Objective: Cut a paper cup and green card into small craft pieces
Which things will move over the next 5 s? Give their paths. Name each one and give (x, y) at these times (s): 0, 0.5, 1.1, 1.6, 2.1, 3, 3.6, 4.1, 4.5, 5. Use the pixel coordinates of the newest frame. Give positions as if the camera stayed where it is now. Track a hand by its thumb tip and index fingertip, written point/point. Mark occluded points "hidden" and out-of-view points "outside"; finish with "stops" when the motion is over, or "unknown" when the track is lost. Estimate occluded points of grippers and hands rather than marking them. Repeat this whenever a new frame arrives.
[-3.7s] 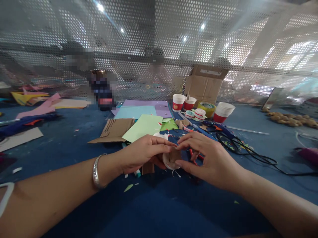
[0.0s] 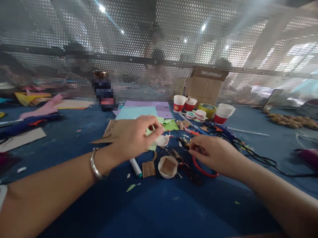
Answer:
light green card sheet: (153, 130) (148, 131) (150, 128) (140, 100) (137, 100) (133, 102) (134, 109) (140, 111) (142, 113) (152, 118)
small dark-handled snips: (189, 172) (189, 172) (189, 172) (189, 172) (183, 166) (191, 140) (191, 139) (194, 120) (197, 118) (196, 121)
left hand: (164, 129)/(158, 134) (150, 134)/(141, 118) (145, 131)/(140, 114) (133, 105)/(133, 104) unknown
right hand: (193, 151)/(193, 153) (198, 153)/(201, 155) (202, 155)/(203, 153) (199, 155)/(194, 145) (182, 171)/(185, 167) (196, 139)/(196, 143) (188, 130)/(193, 140) (191, 124)/(190, 126) (189, 126)/(188, 125) (186, 128)/(189, 133)

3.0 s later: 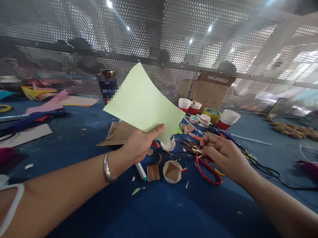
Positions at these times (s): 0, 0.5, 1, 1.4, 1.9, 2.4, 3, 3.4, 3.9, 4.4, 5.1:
light green card sheet: (143, 106) (143, 113) (150, 116) (152, 118) (161, 123) (159, 115) (157, 111) (152, 112) (157, 116) (154, 111) (163, 116)
small dark-handled snips: (199, 147) (200, 146) (204, 127) (208, 125) (206, 128) (207, 128) (195, 140) (199, 144) (202, 138) (197, 137) (195, 142)
left hand: (166, 123)/(163, 125) (164, 122)/(163, 126) (172, 130)/(172, 133) (180, 139)/(181, 144) (183, 143)/(184, 160) (178, 135)/(178, 134) (176, 135)/(175, 133) (172, 130)/(171, 130) (175, 135)/(175, 135) (174, 132)/(173, 133) (180, 140)/(180, 136)
right hand: (203, 146)/(203, 151) (196, 138)/(201, 148) (201, 133)/(198, 133) (199, 134)/(197, 132) (195, 136)/(197, 141) (207, 130)/(197, 138) (190, 144)/(195, 153) (192, 148)/(195, 148) (195, 145)/(199, 143) (194, 142)/(196, 148) (193, 145)/(199, 157)

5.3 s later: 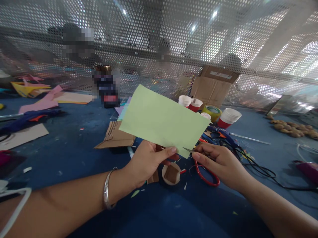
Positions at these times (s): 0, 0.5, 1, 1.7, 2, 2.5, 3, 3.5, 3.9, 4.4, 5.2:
light green card sheet: (162, 122) (161, 121) (162, 121) (165, 123) (165, 121) (169, 129) (169, 128) (167, 128) (169, 128) (169, 127) (172, 136)
small dark-handled snips: (195, 151) (195, 151) (194, 151) (193, 152) (193, 152) (191, 153) (191, 153) (191, 154) (189, 155) (189, 154) (186, 158)
left hand: (180, 147)/(179, 142) (180, 147)/(179, 141) (180, 148)/(180, 144) (182, 150)/(182, 146) (183, 150)/(183, 145) (186, 154)/(185, 147) (185, 152)/(185, 147) (185, 153)/(184, 149) (186, 154)/(185, 148) (187, 154)/(186, 153) (190, 159)/(187, 163)
right hand: (192, 153)/(200, 164) (191, 153)/(200, 164) (192, 153)/(200, 165) (191, 154)/(197, 165) (191, 154)/(198, 166) (190, 155)/(197, 167) (190, 156)/(199, 167) (190, 156)/(199, 167) (190, 157)/(192, 166) (189, 157)/(187, 162) (188, 161)/(186, 167)

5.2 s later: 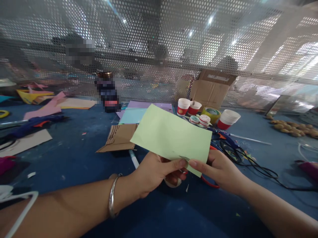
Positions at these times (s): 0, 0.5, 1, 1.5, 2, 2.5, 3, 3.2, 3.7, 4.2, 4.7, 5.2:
light green card sheet: (172, 138) (176, 140) (178, 137) (178, 134) (179, 135) (179, 135) (182, 135) (182, 135) (182, 135) (183, 136) stops
left hand: (191, 159)/(188, 164) (189, 159)/(186, 160) (185, 154)/(183, 149) (186, 155)/(184, 152) (188, 157)/(186, 155) (188, 158)/(186, 155) (184, 153)/(181, 148) (185, 154)/(182, 147) (184, 154)/(182, 148) (185, 155)/(183, 151) (186, 157)/(184, 156) (188, 157)/(185, 158)
right hand: (189, 162)/(187, 168) (188, 164)/(181, 160) (190, 159)/(183, 156) (190, 158)/(186, 162) (189, 159)/(182, 152) (190, 158)/(183, 152) (191, 157)/(185, 149) (191, 157)/(185, 149) (191, 157)/(185, 148) (191, 159)/(185, 148) (190, 160)/(184, 152) (189, 159)/(184, 152)

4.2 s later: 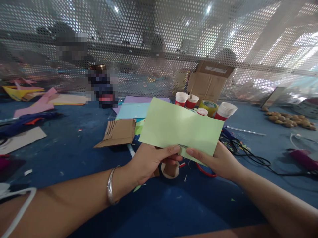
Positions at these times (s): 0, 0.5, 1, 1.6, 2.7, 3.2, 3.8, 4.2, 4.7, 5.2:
light green card sheet: (180, 128) (181, 130) (181, 130) (178, 128) (164, 125) (168, 125) (176, 126) (178, 128) stops
left hand: (182, 147)/(180, 143) (184, 149)/(181, 148) (185, 149)/(183, 150) (180, 145)/(180, 144) (175, 137)/(177, 136) (178, 141)/(182, 140) (184, 147)/(185, 145) (184, 150)/(185, 145) (185, 150)/(184, 148) (184, 146)/(182, 150)
right hand: (188, 150)/(182, 140) (187, 151)/(181, 144) (187, 150)/(182, 144) (187, 150)/(181, 140) (187, 146)/(193, 156) (187, 147)/(193, 159) (186, 149)/(192, 161) (185, 150)/(190, 161) (184, 152)/(192, 162) (186, 148)/(196, 161)

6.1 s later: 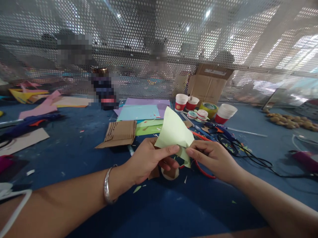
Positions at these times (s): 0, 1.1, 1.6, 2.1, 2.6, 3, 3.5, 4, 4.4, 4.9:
light green card sheet: (174, 133) (177, 137) (178, 137) (179, 137) (179, 138) (181, 139) (177, 140) (182, 150) (190, 143) (194, 143)
small dark-handled snips: (184, 147) (185, 149) (185, 148) (185, 149) (185, 150) (186, 150) (184, 152) (185, 153) (185, 157) (187, 159)
left hand: (183, 147)/(181, 148) (185, 150)/(183, 152) (182, 147)/(183, 150) (184, 149)/(183, 153) (184, 151)/(184, 156) (185, 152)/(185, 152) (186, 156)/(175, 137) (182, 154)/(172, 120) (186, 162)/(182, 132) (190, 165)/(190, 140)
right hand: (185, 150)/(194, 161) (186, 150)/(196, 162) (187, 149)/(196, 161) (187, 152)/(197, 162) (186, 153)/(197, 163) (187, 153)/(197, 163) (186, 156)/(194, 164) (188, 156)/(196, 165) (189, 159)/(196, 168) (191, 160)/(198, 171)

